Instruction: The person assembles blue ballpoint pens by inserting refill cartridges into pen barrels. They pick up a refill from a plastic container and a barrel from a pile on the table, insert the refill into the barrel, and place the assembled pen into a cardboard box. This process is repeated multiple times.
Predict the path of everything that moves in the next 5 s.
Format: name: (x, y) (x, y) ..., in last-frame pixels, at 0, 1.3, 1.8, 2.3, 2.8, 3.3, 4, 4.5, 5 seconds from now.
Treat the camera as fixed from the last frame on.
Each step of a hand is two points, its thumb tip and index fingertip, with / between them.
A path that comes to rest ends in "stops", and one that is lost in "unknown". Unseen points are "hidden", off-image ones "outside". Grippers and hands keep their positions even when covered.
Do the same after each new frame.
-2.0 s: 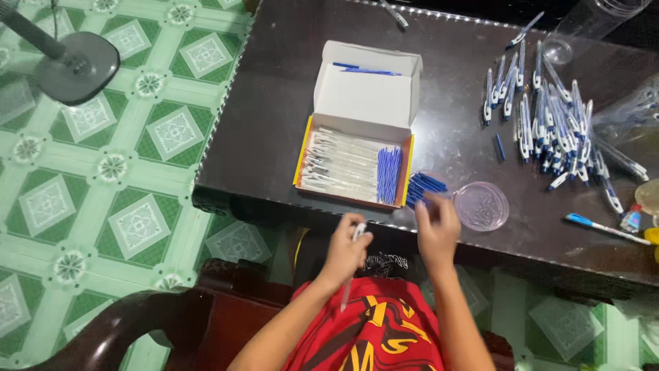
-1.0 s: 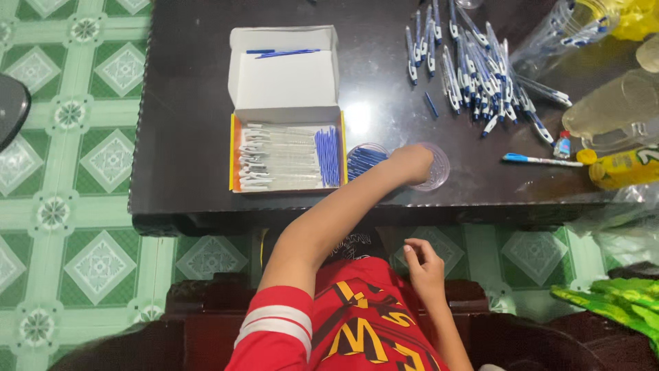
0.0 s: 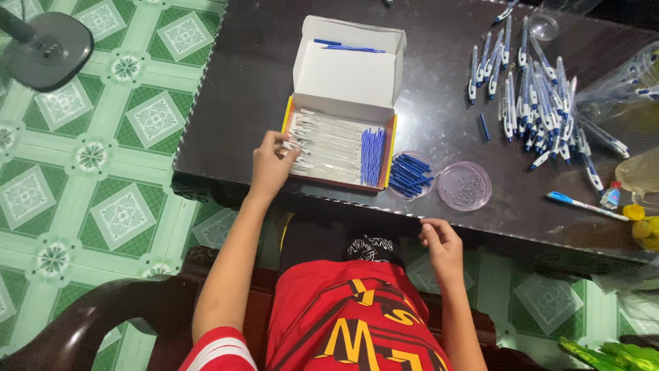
clear pen barrel with white clip: (510, 106) (515, 126) (400, 247) (366, 258) (357, 262) (361, 235) (338, 228) (338, 227) (351, 223)
dark blue pen plunger: hidden hidden hidden (406, 256) (396, 256) (401, 229) (425, 204) (423, 177) hidden
left hand: (298, 151)/(287, 140) (370, 200)/(374, 193) (436, 260)/(424, 251) (385, 245)/(384, 275) (385, 250)/(368, 275) (386, 230)/(374, 246) (362, 217)/(339, 239) (361, 214)/(351, 238) (389, 232)/(381, 228)
right hand: (426, 224)/(421, 220) (537, 162)/(531, 178) (450, 255)/(445, 269) (418, 258)/(416, 253) (417, 254)/(409, 250) (402, 230)/(403, 241) (431, 207)/(422, 200) (421, 177)/(422, 167) (393, 225)/(378, 219)

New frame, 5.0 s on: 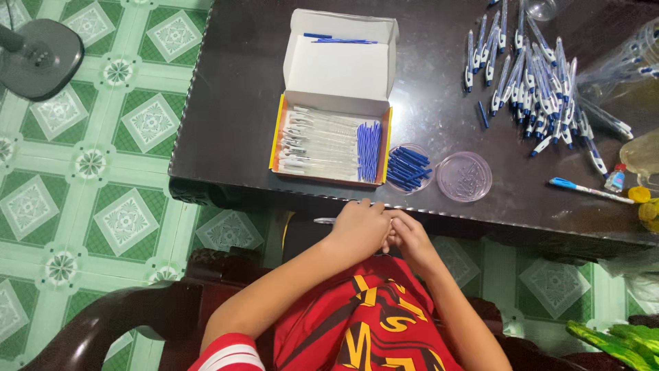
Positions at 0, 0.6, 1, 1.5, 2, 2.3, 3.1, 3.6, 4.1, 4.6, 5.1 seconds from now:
clear pen barrel with white clip: (350, 221) (348, 223) (338, 233) (326, 243) (328, 223) (339, 220) (355, 112) (314, 124) hidden hidden hidden
clear pen barrel with white clip: (500, 85) (500, 85) (500, 85) (500, 85) (500, 85) (500, 85) (500, 85) (500, 85) (509, 83) (517, 112) (381, 227)
thin blue ink refill: hidden (416, 218) (450, 179) (377, 142) hidden hidden hidden hidden hidden hidden hidden
left hand: (390, 227)/(381, 223) (383, 229)/(394, 217) (374, 223)/(381, 217) (341, 234)/(349, 229) (365, 242)/(360, 222) (369, 232)/(374, 215) (356, 110)/(359, 98) (288, 125)/(296, 121) (284, 135)/(288, 125) (327, 190)/(329, 174) (418, 236)/(421, 226)
right hand: (393, 219)/(379, 214) (430, 212)/(424, 214) (464, 172)/(462, 175) (376, 146)/(396, 115) (368, 219)/(361, 219) (390, 213)/(383, 215) (486, 194)/(488, 201) (528, 144)/(531, 146) (492, 111)/(502, 112) (519, 152)/(509, 157) (425, 242)/(420, 253)

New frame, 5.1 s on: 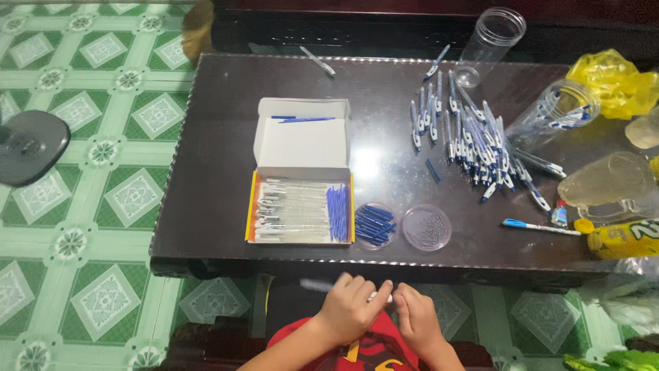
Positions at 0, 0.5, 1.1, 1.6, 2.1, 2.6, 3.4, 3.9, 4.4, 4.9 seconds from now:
clear pen barrel with white clip: (350, 291) (340, 320) (326, 294) (313, 306) (301, 278) (321, 272) (290, 288) (344, 262) (422, 218) (295, 178)
dark blue pen plunger: hidden hidden (383, 285) (381, 267) (383, 221) hidden hidden hidden hidden hidden
thin blue ink refill: hidden hidden hidden (355, 281) (334, 249) (349, 248) (343, 198) hidden hidden hidden
left hand: (387, 294)/(389, 284) (372, 326)/(357, 333) (353, 296)/(370, 281) (347, 291)/(347, 284) (323, 261)/(328, 253) (340, 258)/(346, 251) (305, 273)/(311, 271) (363, 254)/(366, 249) (420, 232)/(424, 209) (299, 157)/(288, 134)
right hand: (397, 297)/(396, 308) (373, 316)/(380, 324) (387, 276)/(403, 298) (393, 257)/(392, 272) (387, 224)/(385, 220) (352, 254)/(347, 254) (341, 180)/(344, 170) (408, 222)/(410, 218) (476, 308)/(471, 302) (441, 276)/(438, 271)

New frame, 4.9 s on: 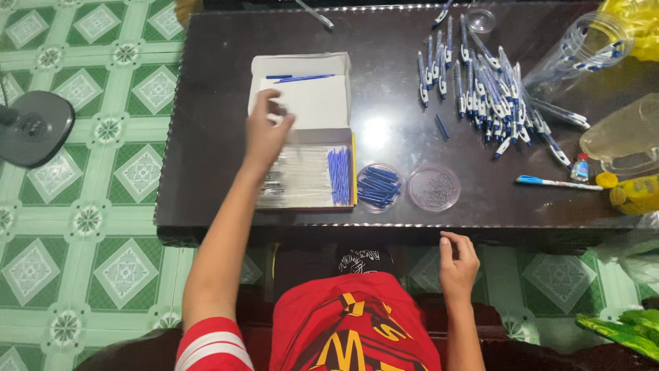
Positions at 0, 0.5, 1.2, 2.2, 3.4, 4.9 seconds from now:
clear pen barrel with white clip: (288, 139) (283, 174) hidden hidden hidden hidden
clear pen barrel with white clip: (459, 91) (459, 91) (456, 87) (357, 256) (331, 277) (336, 345)
left hand: (292, 117)/(279, 93) (260, 179)/(258, 165) (265, 186)/(266, 177) (383, 261)/(372, 266) (345, 279)/(361, 257) (343, 334)/(340, 339)
right hand: (445, 237)/(442, 232) (479, 173)/(480, 169) (460, 112)/(469, 111) (401, 246)/(405, 260) (367, 248)/(376, 264) (356, 337)/(375, 334)

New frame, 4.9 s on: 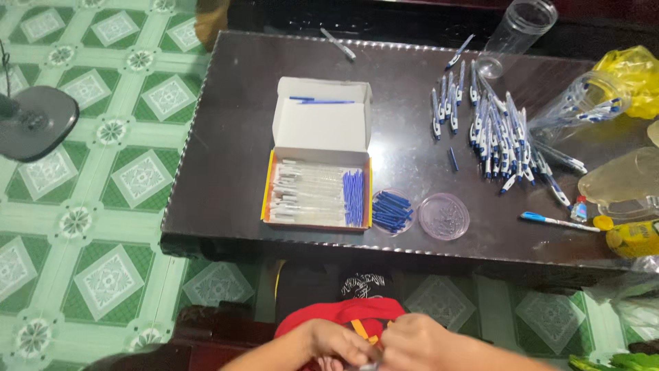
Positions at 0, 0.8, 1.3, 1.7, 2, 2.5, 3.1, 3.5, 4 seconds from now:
clear pen barrel with white clip: (366, 365) (350, 279) (346, 258) (359, 260) (370, 268) (363, 260) (300, 222) (315, 229) (447, 216)
thin blue ink refill: hidden hidden hidden hidden hidden (379, 250) (367, 183) hidden hidden
left hand: (365, 354)/(359, 360) (361, 271)/(374, 256) (356, 253)/(361, 235) (372, 262)/(379, 254) (374, 272)/(376, 271) (363, 268)/(367, 264) (308, 221)/(319, 206) (326, 225)/(336, 214) (446, 221)/(451, 218)
right hand: (383, 359)/(400, 357) (406, 209)/(410, 217) (397, 212)/(404, 213) (381, 255)/(380, 247) (370, 265)/(367, 252) (380, 250)/(377, 252) (373, 166)/(378, 172) (374, 177)/(383, 182) (503, 271)/(500, 274)

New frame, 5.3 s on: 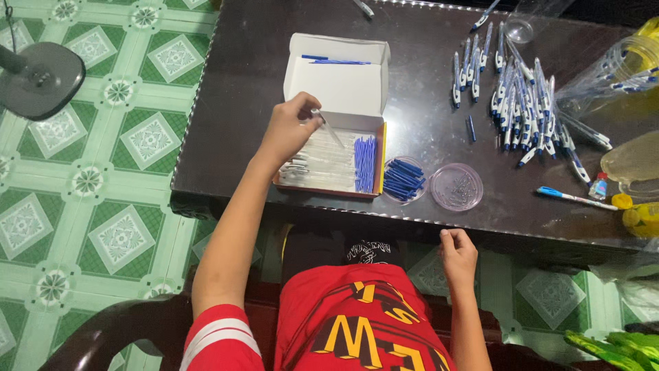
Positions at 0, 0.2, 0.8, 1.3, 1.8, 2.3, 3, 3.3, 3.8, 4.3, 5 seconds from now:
clear pen barrel with white clip: (327, 128) (322, 148) hidden hidden hidden hidden hidden hidden hidden hidden hidden
blue and white ballpoint pen: (456, 79) (456, 79) (456, 79) (456, 79) (456, 79) (462, 77) (404, 234) (385, 258) (360, 236) (361, 264) (365, 280)
left hand: (321, 127)/(323, 110) (307, 149)/(311, 134) (332, 171)/(328, 143) (338, 168)/(320, 139) (341, 152)/(324, 127) (315, 185)/(309, 177) (433, 239)/(409, 238) (396, 252)/(393, 270) (358, 226)/(361, 236) (363, 263)/(364, 257) (367, 285)/(362, 283)
right hand: (444, 231)/(440, 235) (442, 233)/(439, 237) (463, 213)/(461, 216) (477, 153)/(486, 148) (459, 107)/(472, 99) (466, 96)/(472, 99) (458, 240)/(452, 253) (417, 248)/(425, 257) (363, 224)/(350, 218) (375, 258)/(373, 269) (377, 278)/(394, 287)

